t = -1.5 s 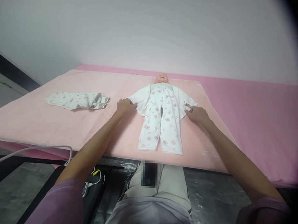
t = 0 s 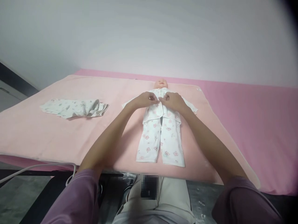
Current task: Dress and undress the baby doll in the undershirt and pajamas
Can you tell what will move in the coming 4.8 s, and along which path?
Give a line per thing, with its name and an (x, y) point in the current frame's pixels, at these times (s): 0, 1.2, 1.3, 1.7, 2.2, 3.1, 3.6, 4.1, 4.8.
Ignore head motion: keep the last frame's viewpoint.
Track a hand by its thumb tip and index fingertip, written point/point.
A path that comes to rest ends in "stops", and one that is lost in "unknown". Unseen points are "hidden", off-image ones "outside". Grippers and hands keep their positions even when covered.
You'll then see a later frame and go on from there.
right hand: (161, 99)/(166, 102) (164, 99)/(167, 103) (165, 101)/(166, 103) (164, 101)/(167, 100) (164, 99)/(165, 100) (162, 101)/(165, 99) (162, 102)/(164, 101) (165, 98)/(167, 102) (166, 94)/(165, 92)

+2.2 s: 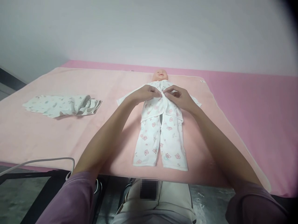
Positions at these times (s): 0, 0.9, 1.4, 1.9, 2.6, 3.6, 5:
right hand: (164, 94)/(165, 95) (162, 96)/(165, 93) (162, 96)/(164, 96) (165, 92)/(167, 96) (166, 87)/(165, 85) (163, 86)/(164, 84) (164, 81)/(167, 87)

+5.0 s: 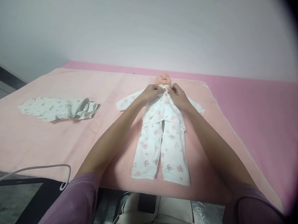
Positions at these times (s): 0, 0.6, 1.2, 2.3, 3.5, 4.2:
left hand: (165, 91)/(158, 94) (161, 86)/(160, 86) (162, 85)/(164, 87) (163, 84)/(165, 88) (161, 88)/(162, 89) (165, 89)/(162, 90)
right hand: (166, 86)/(170, 92) (166, 88)/(166, 86) stops

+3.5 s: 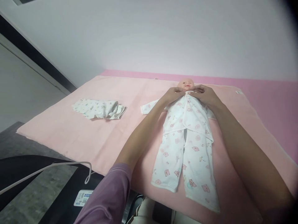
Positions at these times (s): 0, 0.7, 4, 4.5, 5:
right hand: (187, 95)/(190, 90) (188, 94)/(190, 92) (164, 212)/(175, 207) (172, 211)/(176, 209) (177, 213)/(177, 214)

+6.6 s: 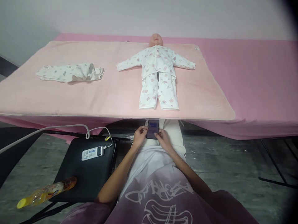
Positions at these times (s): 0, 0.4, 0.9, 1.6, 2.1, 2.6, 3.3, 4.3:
left hand: (148, 128)/(148, 129) (148, 131)/(147, 131) (147, 130)/(147, 131) (154, 119)/(150, 119) (147, 121)/(147, 122) (148, 121)/(148, 122) (146, 126)/(147, 127) (147, 128)/(148, 126)
right hand: (155, 133)/(158, 136) (154, 136)/(158, 138) (153, 138)/(157, 137) (158, 133)/(158, 137) (159, 133)/(159, 137) (160, 128)/(160, 129) (161, 129)/(159, 133) (157, 132)/(159, 130)

